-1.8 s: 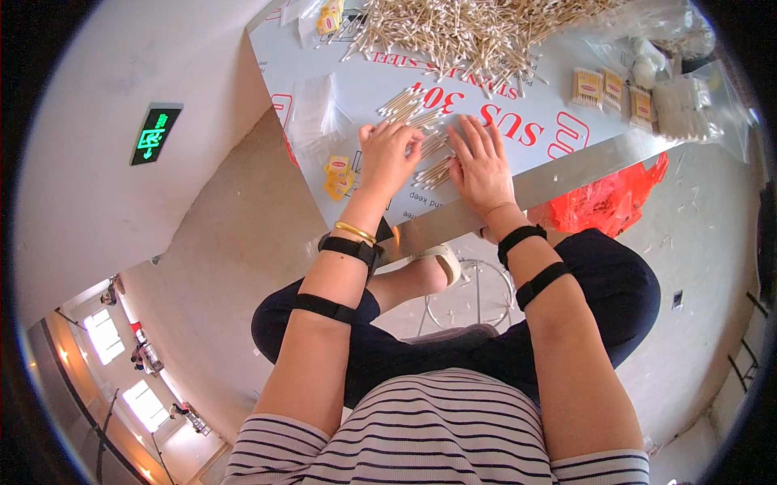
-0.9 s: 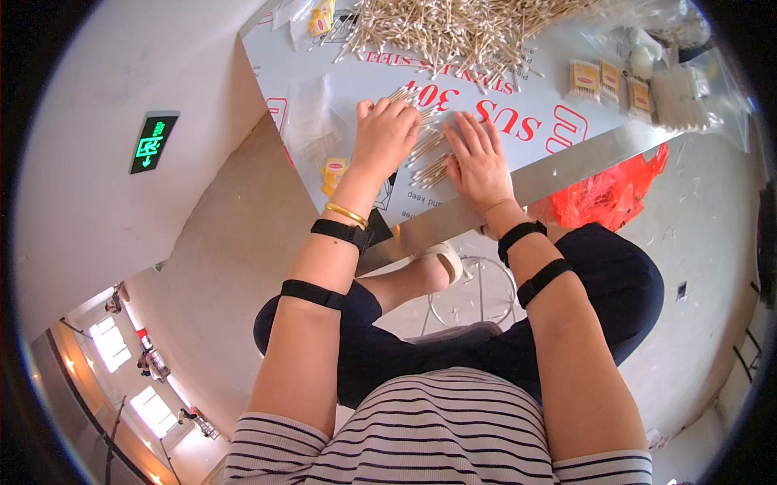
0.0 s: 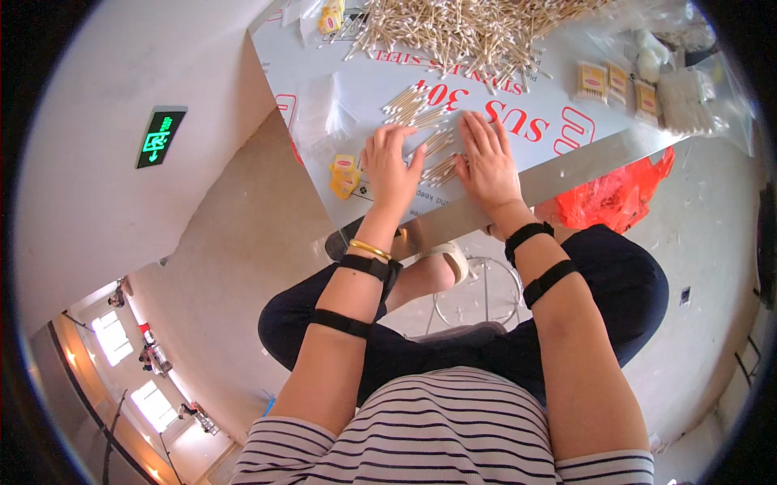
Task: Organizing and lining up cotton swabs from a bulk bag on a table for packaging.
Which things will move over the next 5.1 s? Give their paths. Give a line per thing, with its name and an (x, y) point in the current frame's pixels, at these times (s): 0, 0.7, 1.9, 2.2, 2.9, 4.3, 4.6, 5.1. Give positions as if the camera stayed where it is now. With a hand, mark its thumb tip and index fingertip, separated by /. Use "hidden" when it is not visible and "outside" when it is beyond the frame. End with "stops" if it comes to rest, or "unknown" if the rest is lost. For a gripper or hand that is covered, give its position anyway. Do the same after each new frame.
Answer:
left hand: (420, 149)/(416, 137) (416, 142)/(411, 136) (422, 138)/(420, 137) (423, 139)/(422, 137) (434, 131)/(418, 95) (436, 134)/(411, 91) (441, 117)/(413, 81) (431, 103)/(403, 73)

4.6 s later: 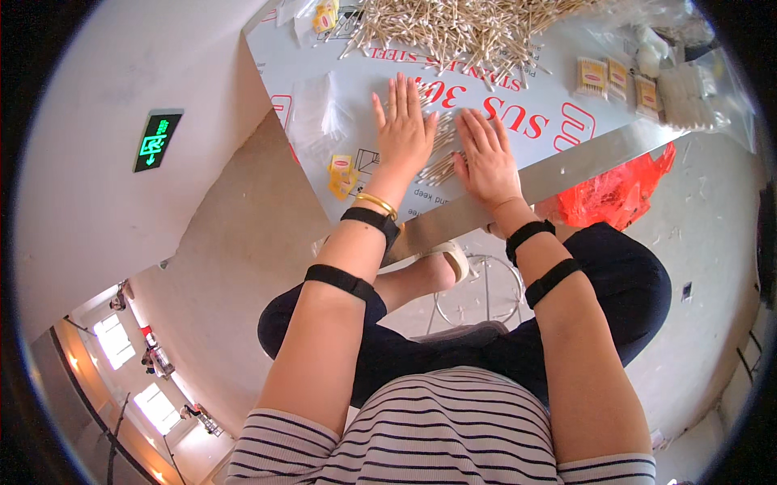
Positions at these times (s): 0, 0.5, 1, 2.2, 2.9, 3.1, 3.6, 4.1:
left hand: (438, 114)/(409, 78) (428, 101)/(399, 71) (436, 116)/(407, 82) (443, 163)/(417, 126) (452, 171)/(442, 153) (447, 163)/(443, 161) (442, 180)/(428, 162) (443, 163)/(406, 120)

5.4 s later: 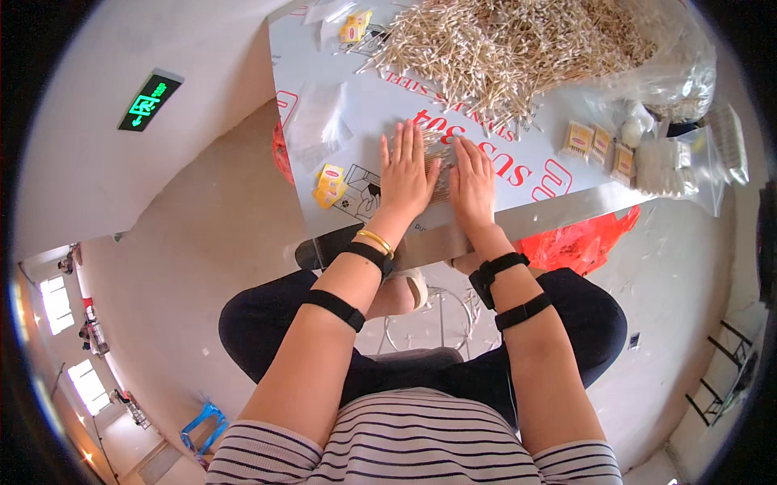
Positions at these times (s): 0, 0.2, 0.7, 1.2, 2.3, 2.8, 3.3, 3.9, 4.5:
right hand: (456, 168)/(460, 139) (456, 165)/(458, 137) (440, 153)/(447, 123) (437, 150)/(444, 120) (457, 164)/(462, 132) (445, 169)/(454, 134) (442, 170)/(445, 136) (439, 158)/(441, 126) (440, 134)/(441, 130)

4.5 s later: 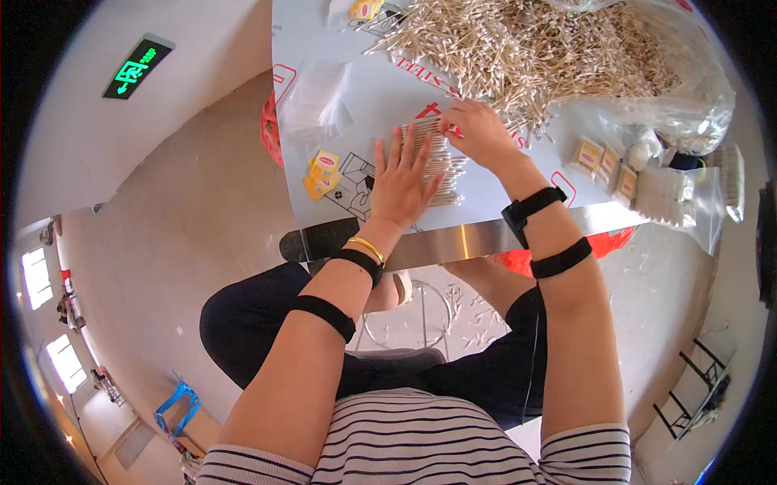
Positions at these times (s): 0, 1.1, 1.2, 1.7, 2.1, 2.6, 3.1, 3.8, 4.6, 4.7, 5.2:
single wooden cotton swab: (435, 126) (487, 329) (491, 350) (477, 432) (371, 267) hidden hidden hidden hidden hidden hidden
right hand: (448, 130)/(449, 126) (547, 340)/(557, 338) (551, 356)/(562, 353) (507, 438)/(509, 432) (618, 311)/(623, 304) (541, 225)/(541, 220) (476, 168)/(474, 163) (467, 166)/(465, 157) (470, 167)/(464, 155) (470, 167)/(465, 152) (452, 188)/(473, 144)

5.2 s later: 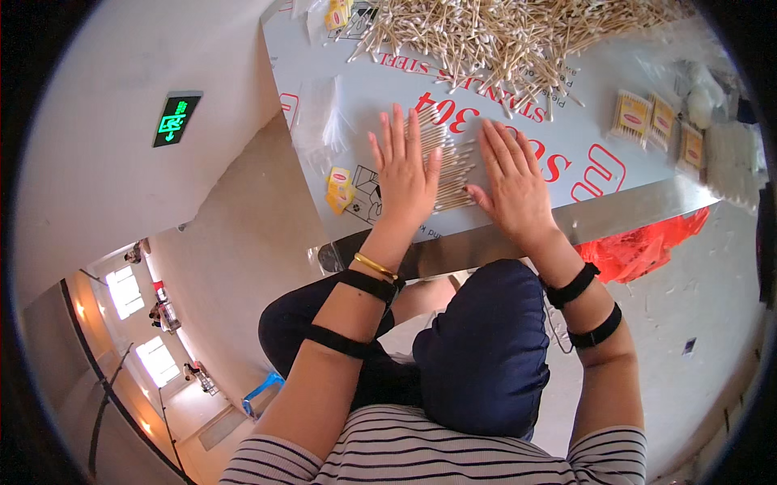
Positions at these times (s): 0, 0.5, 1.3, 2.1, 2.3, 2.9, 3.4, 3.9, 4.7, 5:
left hand: (436, 150)/(409, 111) (455, 170)/(426, 128) (455, 173)/(426, 130) (450, 197)/(432, 153) (457, 206)/(442, 161) (465, 206)/(443, 160) unknown
right hand: (470, 183)/(483, 129) (452, 201)/(474, 138) (441, 195)/(462, 132) (480, 226)/(486, 167) (480, 226)/(485, 166) (471, 239)/(474, 173) (463, 231)/(476, 164) (464, 210)/(479, 151) (447, 191)/(459, 125) (445, 164)/(461, 104)

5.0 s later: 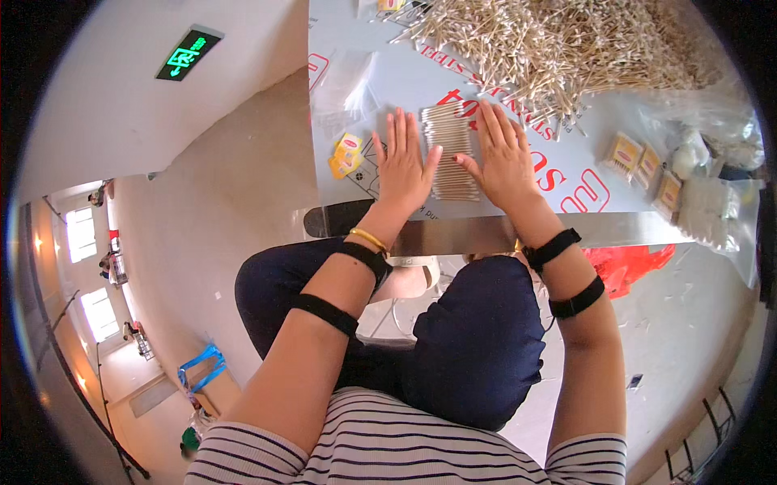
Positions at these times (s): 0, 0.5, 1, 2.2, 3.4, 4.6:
right hand: (454, 156)/(482, 109) (445, 152)/(471, 108) (494, 180)/(508, 145) (503, 184)/(504, 151) stops

